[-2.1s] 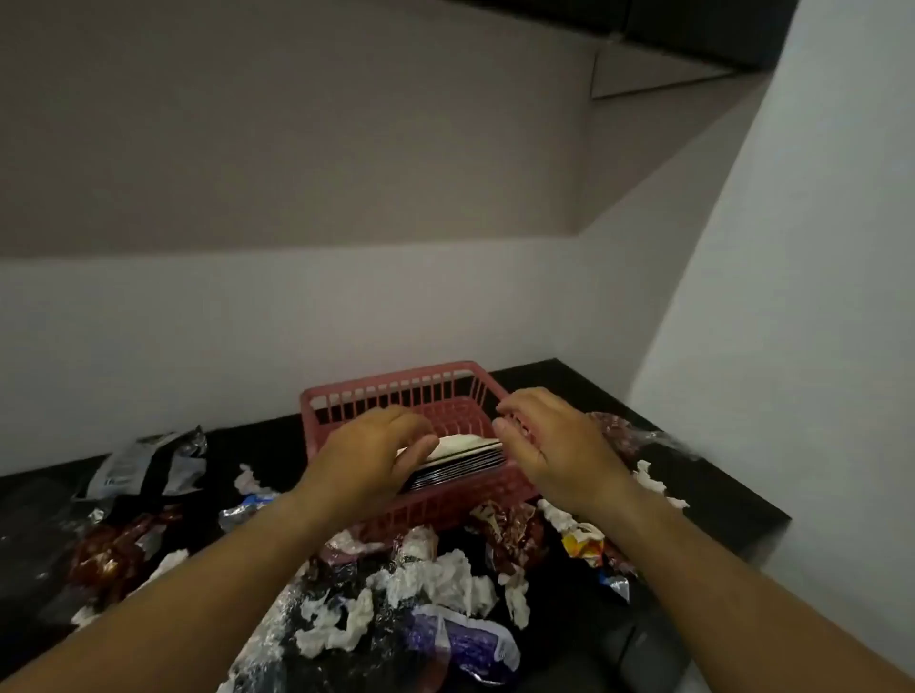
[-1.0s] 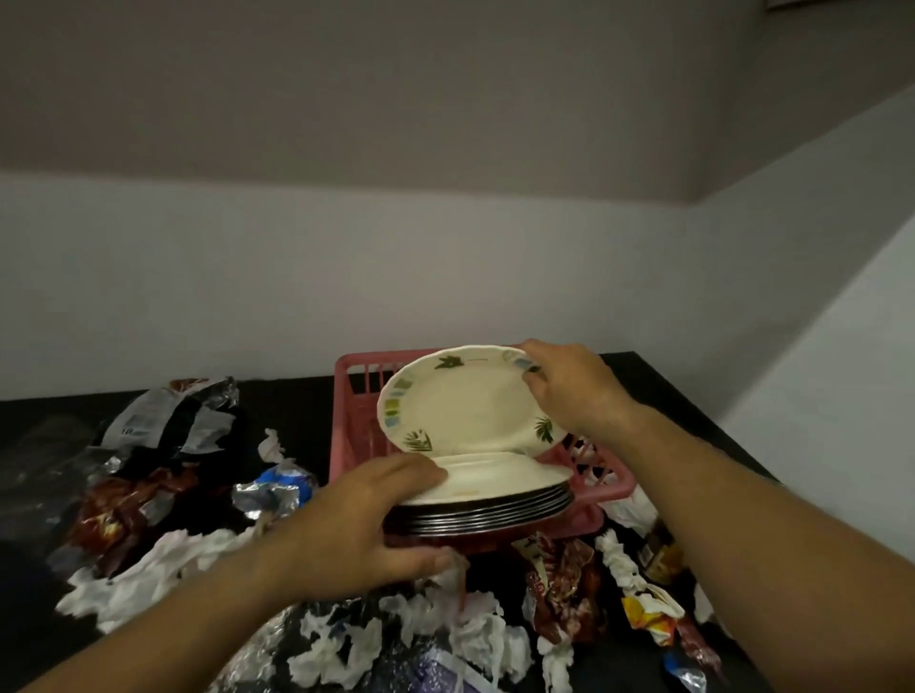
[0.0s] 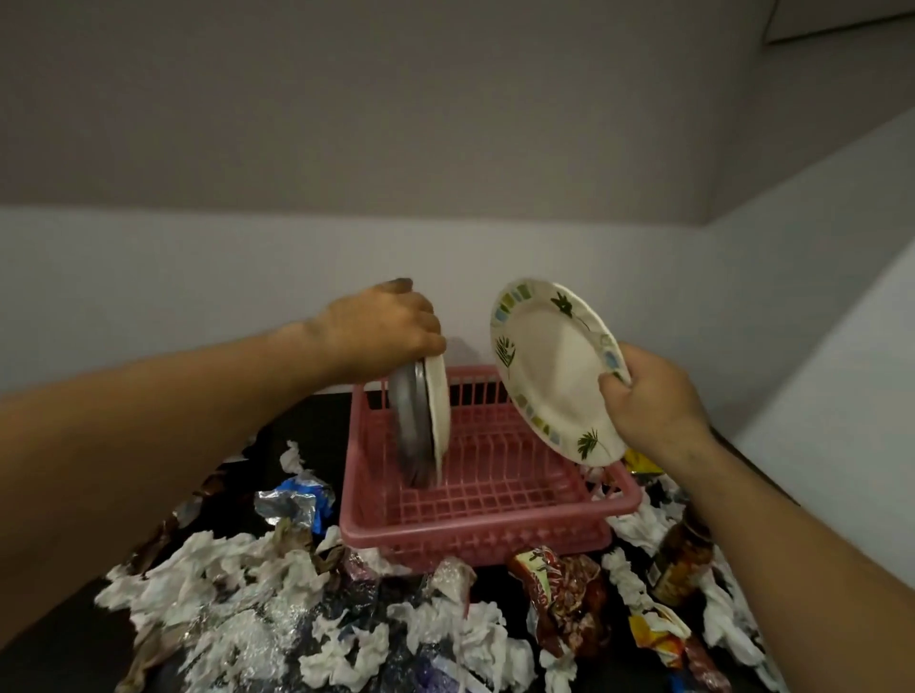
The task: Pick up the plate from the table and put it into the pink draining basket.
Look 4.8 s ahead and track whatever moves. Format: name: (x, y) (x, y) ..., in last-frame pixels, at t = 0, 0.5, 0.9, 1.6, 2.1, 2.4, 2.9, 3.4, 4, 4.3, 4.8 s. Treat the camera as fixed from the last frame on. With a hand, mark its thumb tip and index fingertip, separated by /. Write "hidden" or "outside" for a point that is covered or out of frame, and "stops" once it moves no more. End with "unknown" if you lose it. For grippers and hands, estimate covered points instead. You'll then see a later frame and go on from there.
cream plate with leaf pattern: (558, 372) (566, 396) (556, 416) (541, 420) (536, 394) stops
cream plate with leaf pattern: (437, 412) (435, 445) (424, 454) (407, 437) (395, 398) (410, 371) (505, 398) (519, 416) (450, 394) stops
steel plate: hidden hidden hidden hidden hidden hidden hidden hidden hidden (408, 430) (424, 358)
stack of steel plates: (410, 414) (407, 455) (398, 467) (392, 459) (391, 448) (391, 448) (395, 445) (396, 443) (396, 443) (388, 450) (380, 446)
left hand: (413, 348)/(437, 347) (418, 393)/(433, 400) (365, 412)/(415, 396) (397, 367)/(404, 339) (395, 358)/(401, 335) (394, 364)/(399, 343) (393, 361)/(400, 338) (398, 362)/(396, 339) (399, 363)/(403, 346) (394, 361)/(410, 345) (391, 365)/(394, 359)
right hand: (611, 373)/(599, 380) (604, 395)/(597, 362) (590, 414)/(582, 383) (550, 375)/(562, 336) (425, 437)/(429, 383) (470, 376)/(464, 360) (559, 404)/(554, 384) (568, 432)/(571, 402) (502, 387)/(515, 359) (399, 409)/(413, 388) (452, 346)/(447, 318)

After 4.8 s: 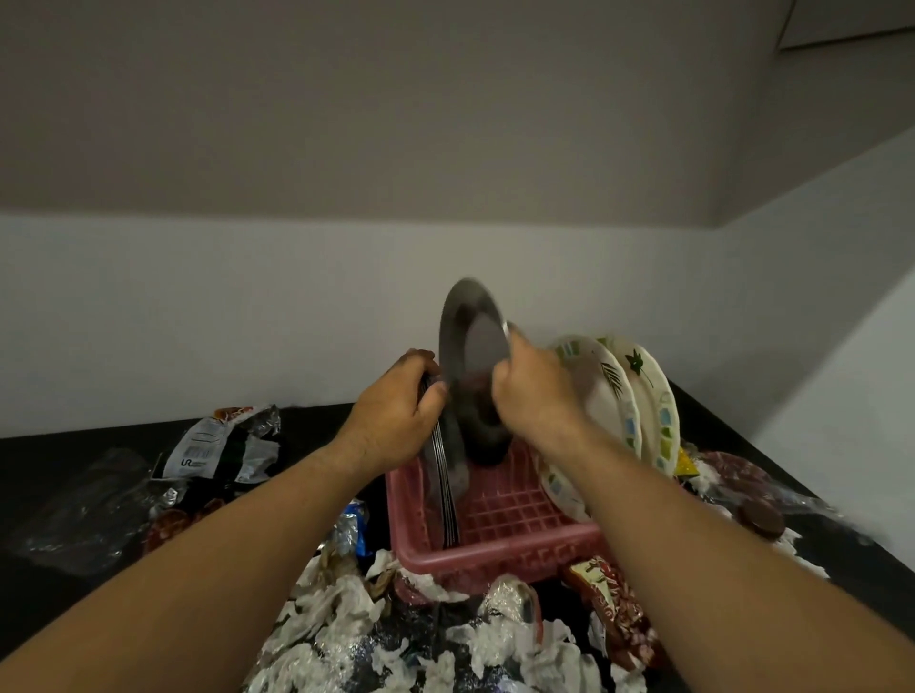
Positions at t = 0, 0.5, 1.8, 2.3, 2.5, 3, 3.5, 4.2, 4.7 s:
steel plate: (475, 369) (550, 410) (551, 395) stops
steel plate: hidden hidden hidden (455, 454) (456, 445) (454, 389) (500, 391) (516, 438) (495, 371)
left hand: (446, 378)/(446, 371) (440, 379)/(437, 367) (433, 373)/(441, 364) (434, 374)/(442, 365) (432, 376)/(440, 355) (426, 380)/(438, 372) (428, 378)/(433, 362) (442, 376)/(442, 349) (438, 374)/(435, 356)
right hand: (506, 357)/(496, 327) (573, 400)/(565, 350) (452, 493)/(445, 416) (455, 504)/(454, 415) (462, 485)/(466, 413) (492, 381)/(493, 357) (529, 385)/(535, 364) (545, 455)/(552, 439) (519, 416)/(524, 387)

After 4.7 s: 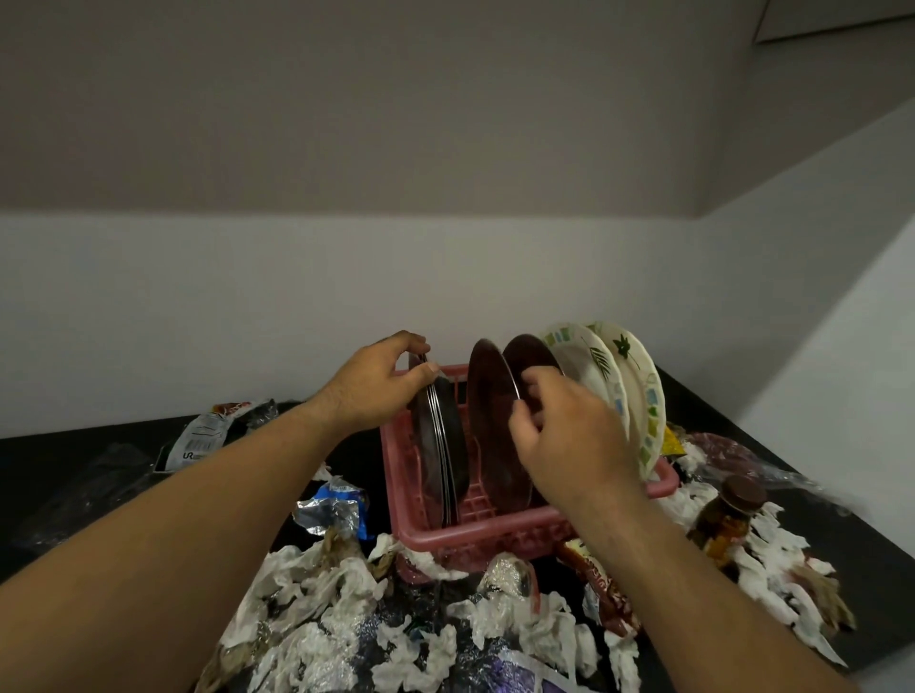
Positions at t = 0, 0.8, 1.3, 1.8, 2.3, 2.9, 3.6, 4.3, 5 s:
steel plate: hidden hidden (450, 434) (455, 398) (449, 382) (481, 425) (481, 425) (477, 361) (477, 361)
steel plate: hidden hidden hidden hidden hidden hidden hidden (428, 434) (444, 375)
stack of steel plates: (440, 443) (433, 442) (431, 444) (424, 448) (430, 446) (430, 447) (428, 441) (412, 443) (413, 416)
left hand: (434, 361)/(430, 344) (434, 361)/(428, 339) (428, 359)/(435, 346) (410, 357)/(416, 341) (413, 359)/(417, 334) (412, 361)/(418, 335) (419, 357)/(416, 341) (410, 361)/(418, 338) (385, 335)/(387, 372)
right hand: (512, 396)/(516, 370) (446, 449)/(445, 413) (438, 425)/(442, 385) (478, 389)/(472, 360) (477, 385)/(467, 351) (507, 402)/(500, 342) (484, 382)/(498, 364) (433, 398)/(435, 389) (467, 354)/(465, 324)

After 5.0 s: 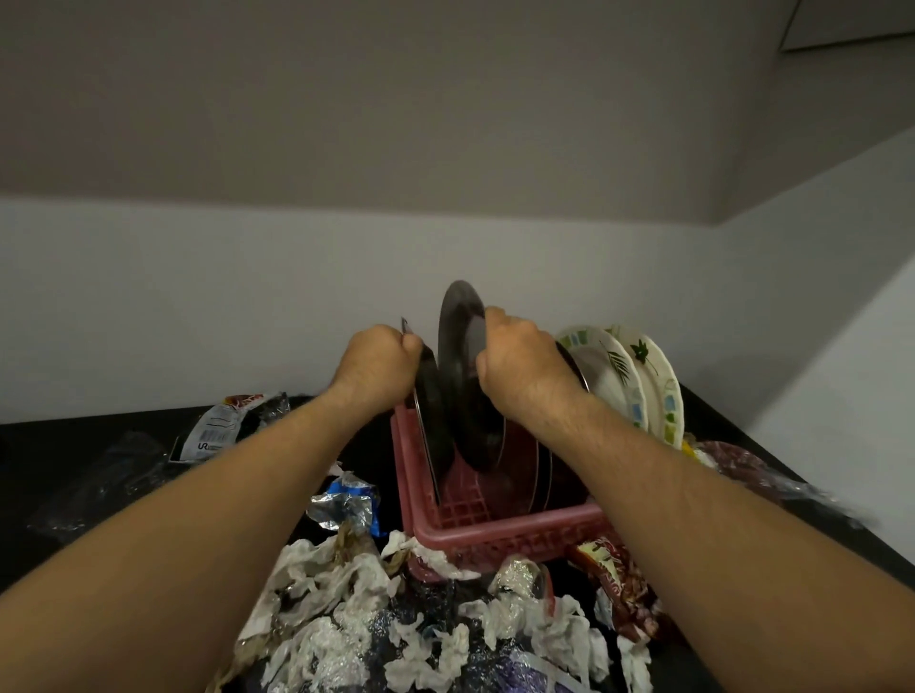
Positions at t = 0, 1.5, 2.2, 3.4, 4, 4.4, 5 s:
steel plate: (466, 374) (502, 440) stops
steel plate: hidden (430, 378) (449, 389) (465, 432) (475, 433) stops
stack of steel plates: (432, 414) (411, 364) (418, 377) (414, 380) (437, 429) (447, 444) (443, 441)
left hand: (407, 332)/(407, 369) (398, 296)/(400, 338) (391, 280)/(404, 316) (388, 288)/(393, 331) (436, 337)/(433, 377) (451, 354)/(452, 393) (454, 359)/(447, 403)
right hand: (488, 354)/(487, 324) (410, 398)/(421, 369) (470, 389)/(473, 364) (475, 379)/(482, 371) (486, 385)/(481, 357) (492, 390)/(487, 367) (507, 410)/(505, 384)

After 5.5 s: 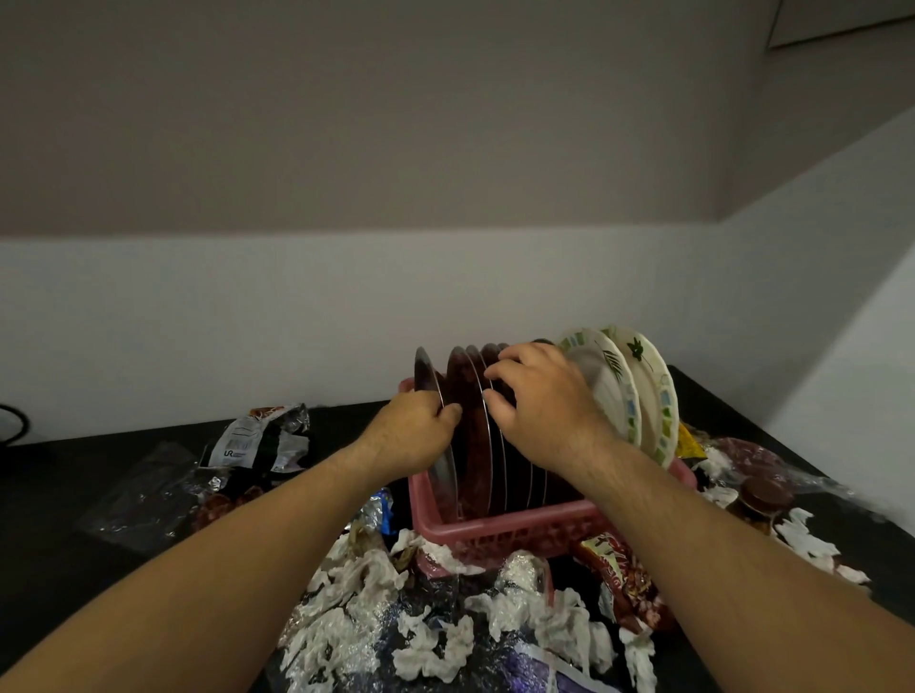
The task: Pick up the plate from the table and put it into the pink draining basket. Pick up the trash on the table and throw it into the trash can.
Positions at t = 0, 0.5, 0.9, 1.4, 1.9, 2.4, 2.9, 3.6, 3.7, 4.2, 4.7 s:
stack of steel plates: (437, 436) (446, 407) (450, 431) (457, 439) (478, 407) (478, 407) hidden hidden hidden hidden hidden
clear pinkish plastic wrapper: (751, 463) (751, 463) (751, 463) (751, 463) (751, 463) (751, 463) (789, 470) (727, 463) (728, 455) (763, 398) (781, 399)
left hand: (459, 398)/(450, 430) (446, 357)/(446, 394) (462, 386)/(458, 429) (477, 383)/(451, 353) (601, 368)/(582, 373) (801, 428)/(777, 420) (818, 414)/(798, 401) (745, 406)/(730, 395) (745, 401)/(730, 388) (821, 358)/(799, 337) (836, 356)/(837, 326)
right hand: (485, 385)/(486, 365) (492, 379)/(494, 362) (503, 383)/(503, 365) (515, 386)/(516, 367) (644, 397)/(633, 381) (880, 474)/(858, 437) (849, 483)/(837, 467) (753, 494)/(739, 436) (758, 482)/(743, 426) (797, 383)/(795, 406) (810, 351)/(801, 353)

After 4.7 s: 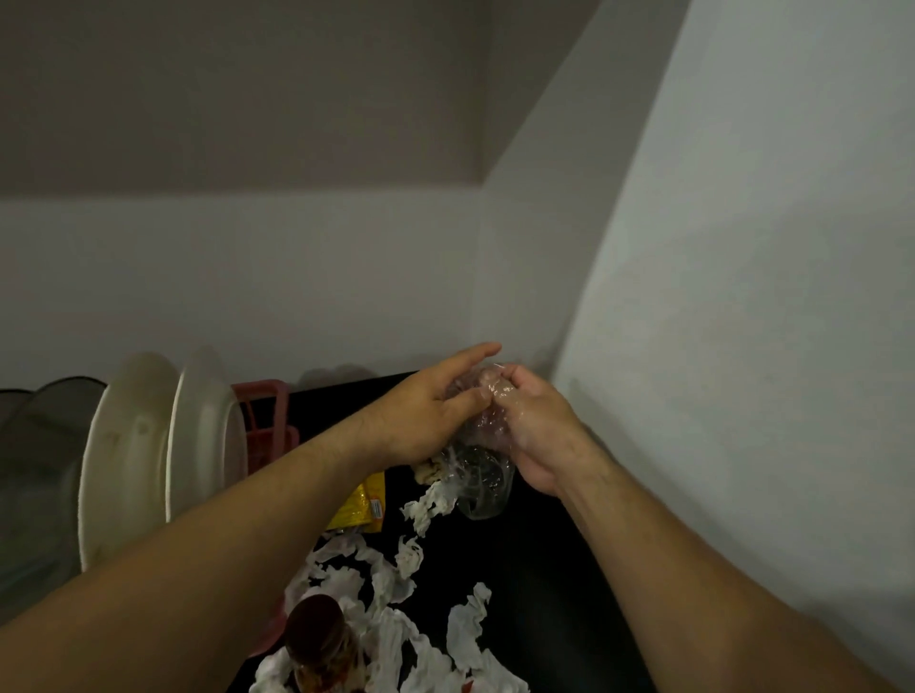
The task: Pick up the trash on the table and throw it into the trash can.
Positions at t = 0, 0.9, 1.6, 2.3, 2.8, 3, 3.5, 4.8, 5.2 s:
clear pinkish plastic wrapper: (483, 429) (482, 408) (410, 383) (405, 439) (406, 394) (411, 388) hidden outside outside
left hand: (490, 386)/(505, 338) (492, 443)/(495, 367) (422, 375)/(422, 367) (446, 357)/(425, 399) (403, 395)/(426, 383) (414, 377)/(431, 379) (436, 379)/(408, 414) outside outside
right hand: (476, 374)/(468, 377) (486, 401)/(467, 389) (471, 490)/(469, 480) (431, 506)/(435, 501) (438, 498)/(430, 480) (451, 475)/(444, 480) (414, 473)/(423, 465) outside outside

